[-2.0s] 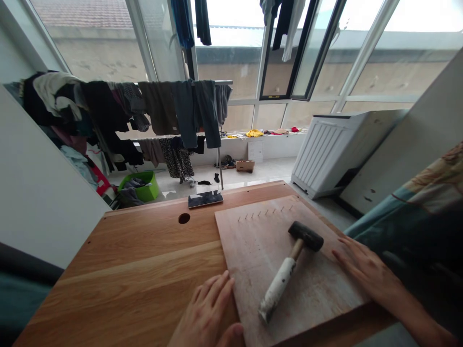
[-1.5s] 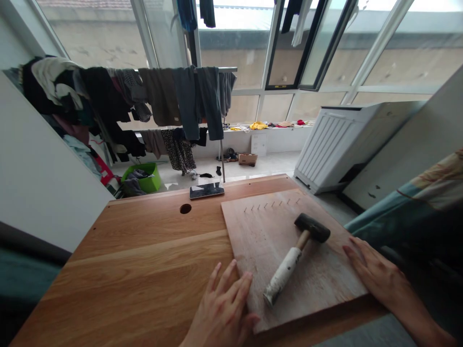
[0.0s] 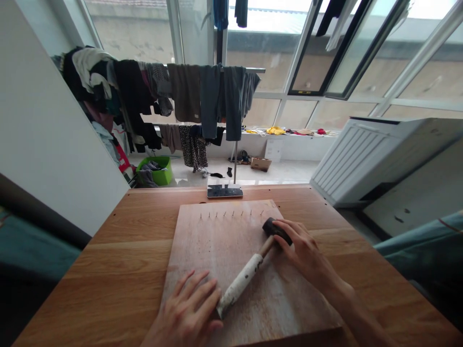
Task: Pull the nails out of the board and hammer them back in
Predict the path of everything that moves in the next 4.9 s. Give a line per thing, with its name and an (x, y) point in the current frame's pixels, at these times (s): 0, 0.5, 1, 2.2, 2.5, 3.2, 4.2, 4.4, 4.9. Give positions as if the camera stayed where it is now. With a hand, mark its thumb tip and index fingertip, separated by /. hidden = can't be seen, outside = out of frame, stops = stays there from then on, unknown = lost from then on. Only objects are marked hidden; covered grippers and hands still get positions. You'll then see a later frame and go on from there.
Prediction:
pale wooden board: (236, 264) (236, 264) (236, 264) (236, 264) (236, 264) (236, 264) (236, 264) (235, 264) (169, 271)
left hand: (220, 315)/(222, 291) (207, 206)/(206, 195) (216, 212)/(217, 204) (214, 211)/(218, 210) (218, 208)/(220, 216) (227, 212)/(224, 219) (192, 294)/(203, 286) (196, 331)/(202, 297) (105, 325)/(111, 297)
right hand: (276, 233)/(271, 221) (269, 212)/(265, 198) (248, 198)/(245, 189) (245, 210)/(242, 211) (241, 209)/(239, 213) (232, 215)/(230, 219) (293, 248)/(290, 230) (299, 264)/(300, 242) (242, 287)/(238, 255)

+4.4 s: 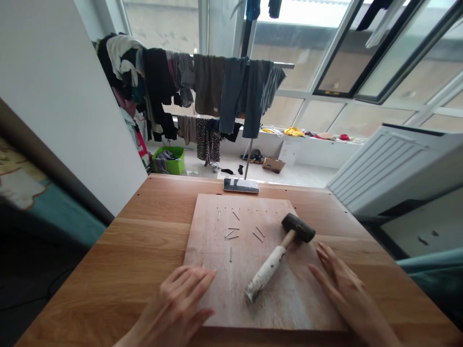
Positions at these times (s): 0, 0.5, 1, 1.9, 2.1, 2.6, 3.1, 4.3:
pale wooden board: (253, 253) (187, 250) (170, 249) (243, 250) stops
black mallet with white handle: (281, 250) (281, 250) (281, 250) (276, 250) (278, 252) (261, 242) (178, 236) (175, 242)
left hand: (215, 305)/(220, 277) (134, 286)/(137, 264) (109, 280)/(109, 262) (269, 306)/(262, 267) (269, 295)/(266, 263) (255, 277)/(254, 275) (164, 273)/(171, 264) (170, 268)/(174, 256)
right hand: (314, 265)/(316, 245) (256, 276)/(253, 247) (227, 288)/(220, 261) (298, 264)/(305, 242) (300, 265)/(303, 246) (300, 266)/(300, 252) (301, 268)/(299, 255) (218, 214)/(213, 212)

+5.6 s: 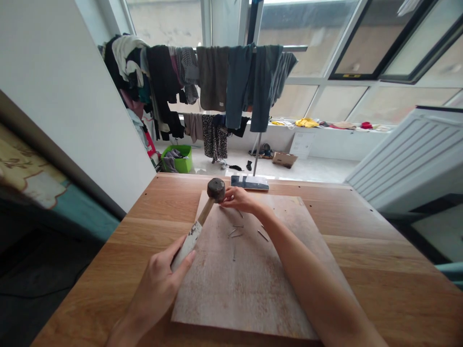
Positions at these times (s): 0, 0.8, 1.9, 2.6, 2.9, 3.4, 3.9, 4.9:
black mallet with white handle: (198, 227) (197, 230) (194, 229) (210, 225) (217, 229) (185, 239) (186, 241) (185, 243)
steel nail: (241, 214) hidden (230, 201) stops
steel nail: (238, 227) (238, 227) (238, 227) (238, 227) (238, 227) (238, 227) (238, 218) (238, 203)
left hand: (194, 250)/(196, 238) (197, 254)/(196, 241) (195, 253)/(193, 242) (211, 248)/(209, 236) (213, 252)/(214, 239) (189, 260)/(183, 246) (181, 262)/(181, 252) (180, 262)/(181, 255)
right hand: (223, 206)/(219, 206) (239, 216)/(233, 205) (232, 206)/(226, 200) (232, 206)/(226, 198) (235, 207)/(228, 197) (245, 211)/(237, 207) (250, 219)/(241, 216) (240, 205)/(231, 193)

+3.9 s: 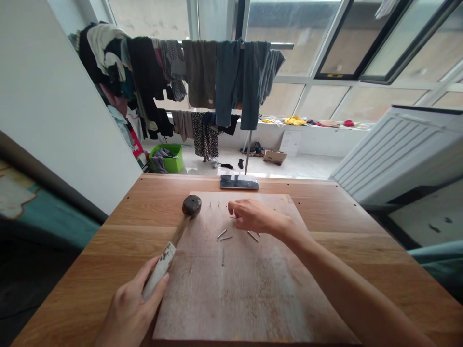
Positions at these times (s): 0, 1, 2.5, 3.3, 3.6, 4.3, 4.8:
black mallet with white handle: (171, 248) (170, 250) (203, 230) (185, 236) (185, 236) (215, 228) (213, 230)
steel nail: (227, 219) (227, 203) stops
steel nail: (222, 233) (222, 233) (222, 233) (233, 211) (236, 204) stops
left hand: (164, 272)/(166, 260) (163, 272)/(166, 263) (200, 252)/(196, 239) (186, 255)/(181, 248) (187, 255)/(182, 249) (213, 248)/(210, 237) (212, 249)/(208, 236)
right hand: (239, 220)/(231, 217) (229, 206)/(219, 194) (229, 205)/(228, 193) (231, 219)/(226, 219) (239, 204)/(237, 201) (238, 207)/(233, 196) (240, 205)/(237, 196)

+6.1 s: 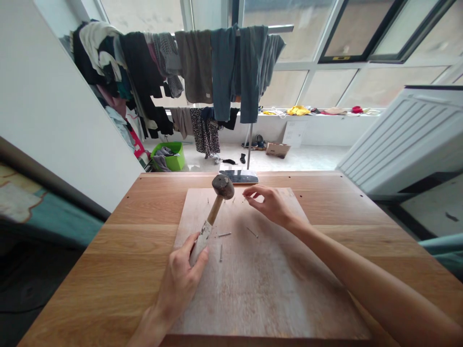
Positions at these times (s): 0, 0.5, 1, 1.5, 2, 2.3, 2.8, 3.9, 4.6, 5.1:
black mallet with white handle: (208, 227) (208, 226) (224, 228) (220, 226) (220, 226) (219, 225) (220, 224) (229, 224) (221, 231) (206, 228)
steel nail: (252, 231) (252, 231) (252, 231) (252, 231) (253, 228) (254, 225) hidden (254, 199) stops
left hand: (206, 246)/(203, 235) (207, 247)/(204, 236) (221, 247)/(219, 235) (219, 246)/(217, 234) (220, 244)/(218, 234) (219, 243)/(217, 234) (220, 244)/(217, 232) (228, 245)/(225, 232) (220, 252)/(217, 238) (209, 247)/(204, 236)
right hand: (249, 198)/(244, 199) (244, 202)/(240, 194) (246, 201)/(243, 193) (247, 201)/(245, 190) (250, 238)/(257, 242) (257, 214)/(257, 219) (258, 215)/(252, 217) (256, 203)/(251, 193) (255, 202)/(252, 192) (224, 236)/(221, 237)

